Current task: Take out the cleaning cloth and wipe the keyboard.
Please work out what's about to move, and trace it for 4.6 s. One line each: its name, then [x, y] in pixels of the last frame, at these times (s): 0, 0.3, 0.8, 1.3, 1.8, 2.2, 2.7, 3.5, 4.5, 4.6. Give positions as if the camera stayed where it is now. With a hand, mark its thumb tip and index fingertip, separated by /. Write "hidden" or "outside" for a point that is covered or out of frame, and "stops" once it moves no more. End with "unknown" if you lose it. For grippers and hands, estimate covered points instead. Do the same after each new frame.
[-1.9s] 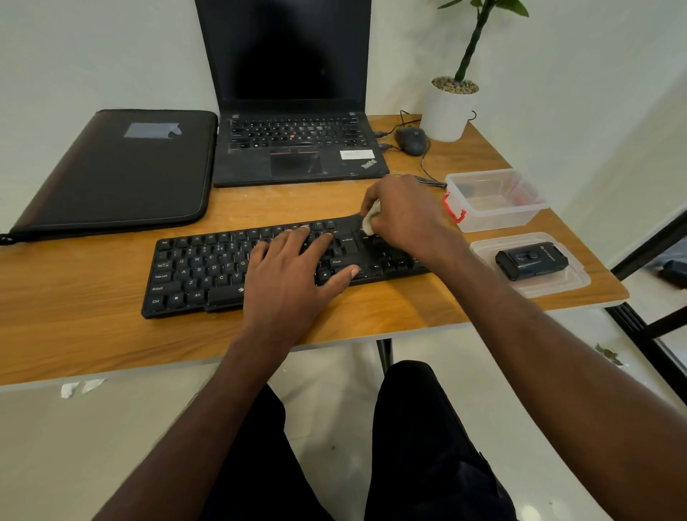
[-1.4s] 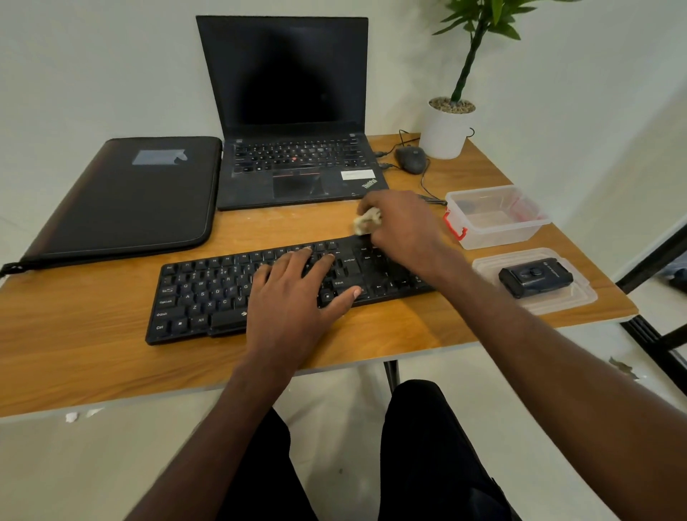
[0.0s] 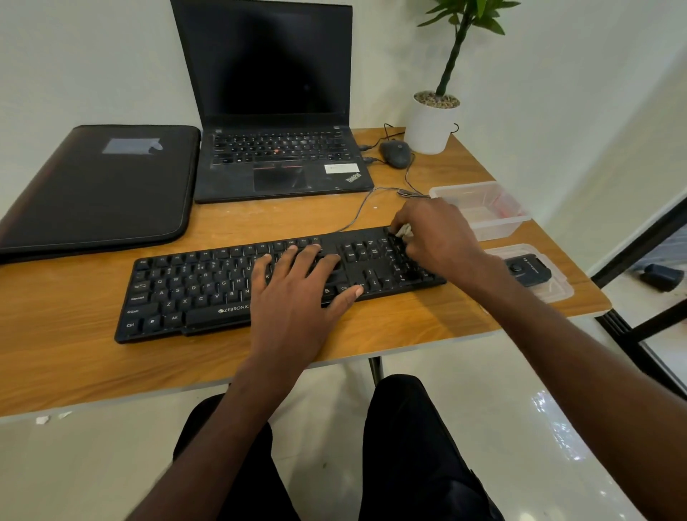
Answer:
beige cleaning cloth: [404, 231] [395, 223] [388, 226] [382, 230] [409, 267] [404, 271] [430, 272] hidden [420, 248] [430, 266]
right hand: [410, 240]/[394, 226] [403, 230]/[394, 216] [411, 232]/[411, 222] [379, 244]/[373, 231] [404, 276]/[393, 267] [406, 265]/[400, 261] [430, 273]/[438, 255] [430, 248]/[415, 242] [433, 251]/[422, 235] [437, 271]/[424, 254]

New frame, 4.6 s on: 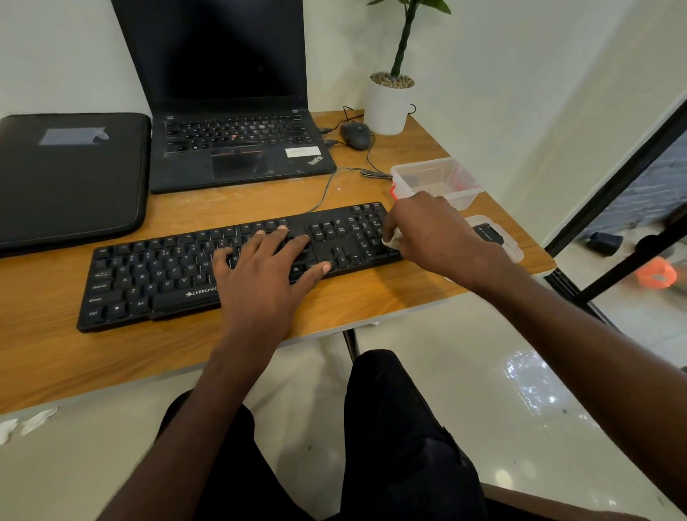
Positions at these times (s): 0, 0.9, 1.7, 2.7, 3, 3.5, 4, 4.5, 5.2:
beige cleaning cloth: [393, 240] [355, 206] [395, 239] [344, 263] [328, 243] [132, 231] [94, 281] [142, 236] [190, 244]
left hand: [322, 261]/[299, 236] [322, 262]/[300, 235] [323, 261]/[301, 233] [296, 254]/[294, 240] [275, 255]/[273, 234] [151, 313]/[51, 222] [147, 320]/[34, 222] [145, 323]/[57, 227] [151, 325]/[75, 234]
right hand: [400, 244]/[387, 228] [355, 212]/[349, 204] [404, 253]/[401, 234] [342, 273]/[324, 260] [320, 249]/[316, 233] [130, 242]/[102, 216] [98, 284]/[78, 290] [158, 228]/[140, 230] [195, 253]/[187, 235]

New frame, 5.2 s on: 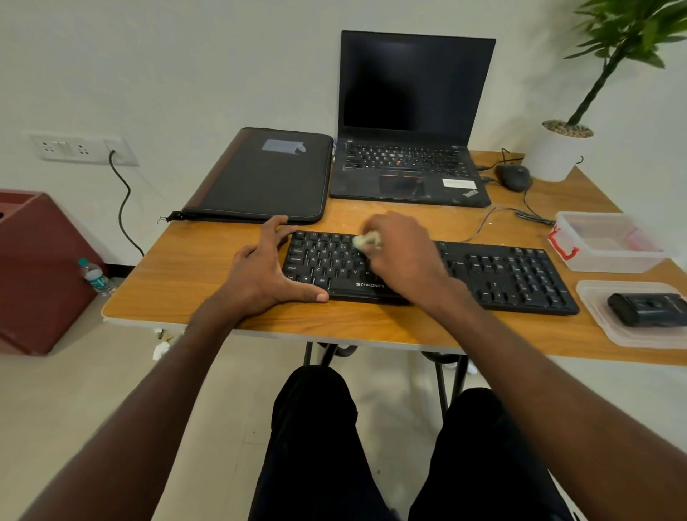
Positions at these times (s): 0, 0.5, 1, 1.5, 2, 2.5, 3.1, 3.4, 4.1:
beige cleaning cloth: [366, 242] [296, 262] [413, 286] [469, 279] [486, 281] [564, 300] [562, 298] [576, 303] [578, 297]
left hand: [326, 298]/[289, 216] [319, 301]/[284, 215] [318, 305]/[293, 223] [318, 307]/[296, 226] [424, 289]/[409, 255] [474, 274]/[459, 258] [560, 265]/[548, 249] [584, 265]/[565, 266] [581, 287]/[568, 267]
right hand: [368, 250]/[365, 234] [306, 275]/[291, 262] [417, 300]/[404, 283] [474, 284]/[466, 264] [492, 284]/[486, 261] [592, 281]/[590, 270] [571, 309]/[596, 279] [568, 321]/[592, 274] [614, 292]/[620, 285]

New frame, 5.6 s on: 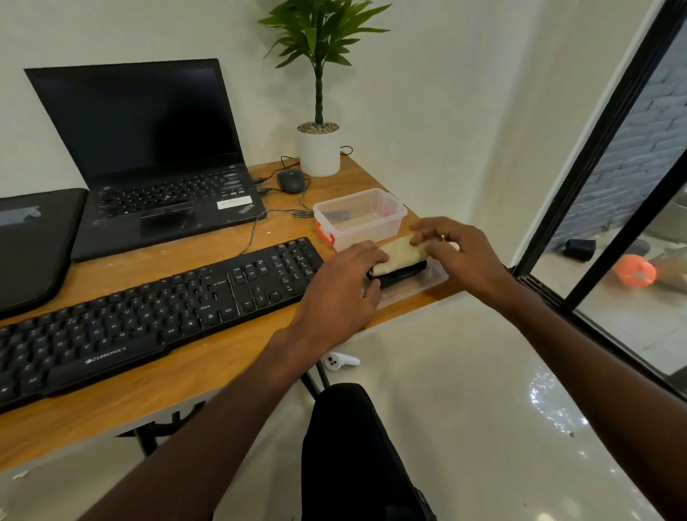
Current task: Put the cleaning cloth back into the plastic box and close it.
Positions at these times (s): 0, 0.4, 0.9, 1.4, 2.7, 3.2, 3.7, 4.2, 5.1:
beige cleaning cloth: [399, 255] [389, 260] [402, 254] [402, 254] [402, 254] [402, 254] [402, 254] [391, 260] [372, 184]
black external keyboard: [150, 320] [150, 320] [150, 320] [164, 298] [195, 255] [191, 253] [183, 256] stops
left hand: [374, 285]/[383, 257] [387, 297]/[384, 253] [235, 307]/[220, 274] [138, 335]/[129, 306] [162, 288]/[162, 260] [155, 289]/[156, 258] [179, 293]/[172, 262] [370, 274]/[360, 235] [348, 183]/[347, 175]
right hand: [430, 247]/[413, 238] [407, 262]/[392, 237] [286, 282]/[281, 253] [238, 294]/[238, 269] [238, 271]/[256, 238] [226, 273]/[249, 236] [251, 254]/[258, 233] [392, 278]/[388, 243] [401, 176]/[387, 166]

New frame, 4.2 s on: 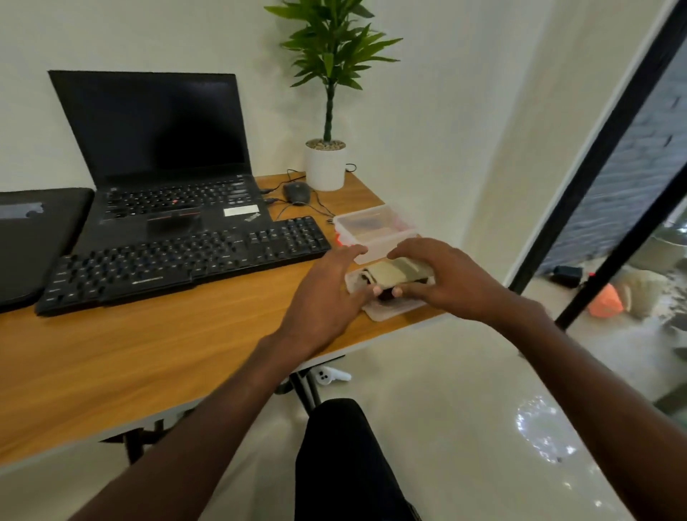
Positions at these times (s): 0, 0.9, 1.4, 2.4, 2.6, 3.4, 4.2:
beige cleaning cloth: [395, 273] [380, 200] [377, 227] [377, 240] stops
small black rectangular device: [388, 293] [388, 293] [388, 293] [396, 280] [392, 270] [371, 233] [378, 233]
clear plastic lid: [391, 303] [391, 303] [391, 303] [391, 303] [391, 303] [391, 303] [396, 287]
left hand: [375, 285]/[367, 247] [356, 197]/[356, 190] [369, 237]/[361, 248] [350, 269]/[351, 242] [352, 262]/[354, 234] [353, 265]/[354, 236] [355, 281]/[340, 296]
right hand: [396, 290]/[393, 257] [407, 194]/[394, 184] [405, 226]/[391, 232] [400, 295]/[387, 267] [397, 283]/[384, 255] [378, 237]/[373, 223] [440, 279]/[444, 289]

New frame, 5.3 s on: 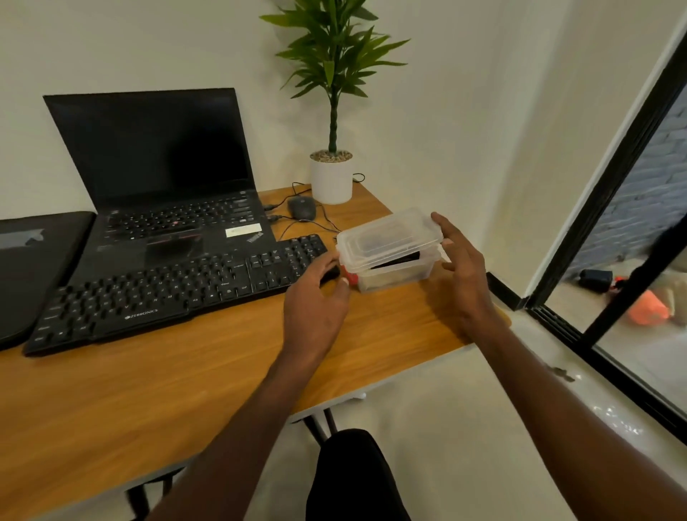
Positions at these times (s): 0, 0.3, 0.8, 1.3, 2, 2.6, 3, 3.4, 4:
clear plastic lid: [390, 237] [386, 243] [389, 255] [393, 256] [379, 257] [377, 256] [379, 256] [381, 257] [387, 257]
clear plastic box with red latches: [392, 265] [387, 261] [389, 273] stops
left hand: [342, 280]/[337, 250] [347, 280]/[341, 249] [351, 272]/[339, 254] [353, 270]/[338, 252] [368, 278]/[348, 282] [356, 277]/[343, 256] [341, 276]/[317, 240] [359, 278]/[324, 238] [369, 272]/[356, 247]
right hand: [446, 238]/[435, 219] [433, 241]/[433, 222] [433, 252]/[432, 238] [446, 245]/[435, 233] [390, 274]/[391, 254] [398, 268]/[398, 259] [398, 266]/[397, 258] [396, 264]/[394, 257] [441, 241]/[428, 245]

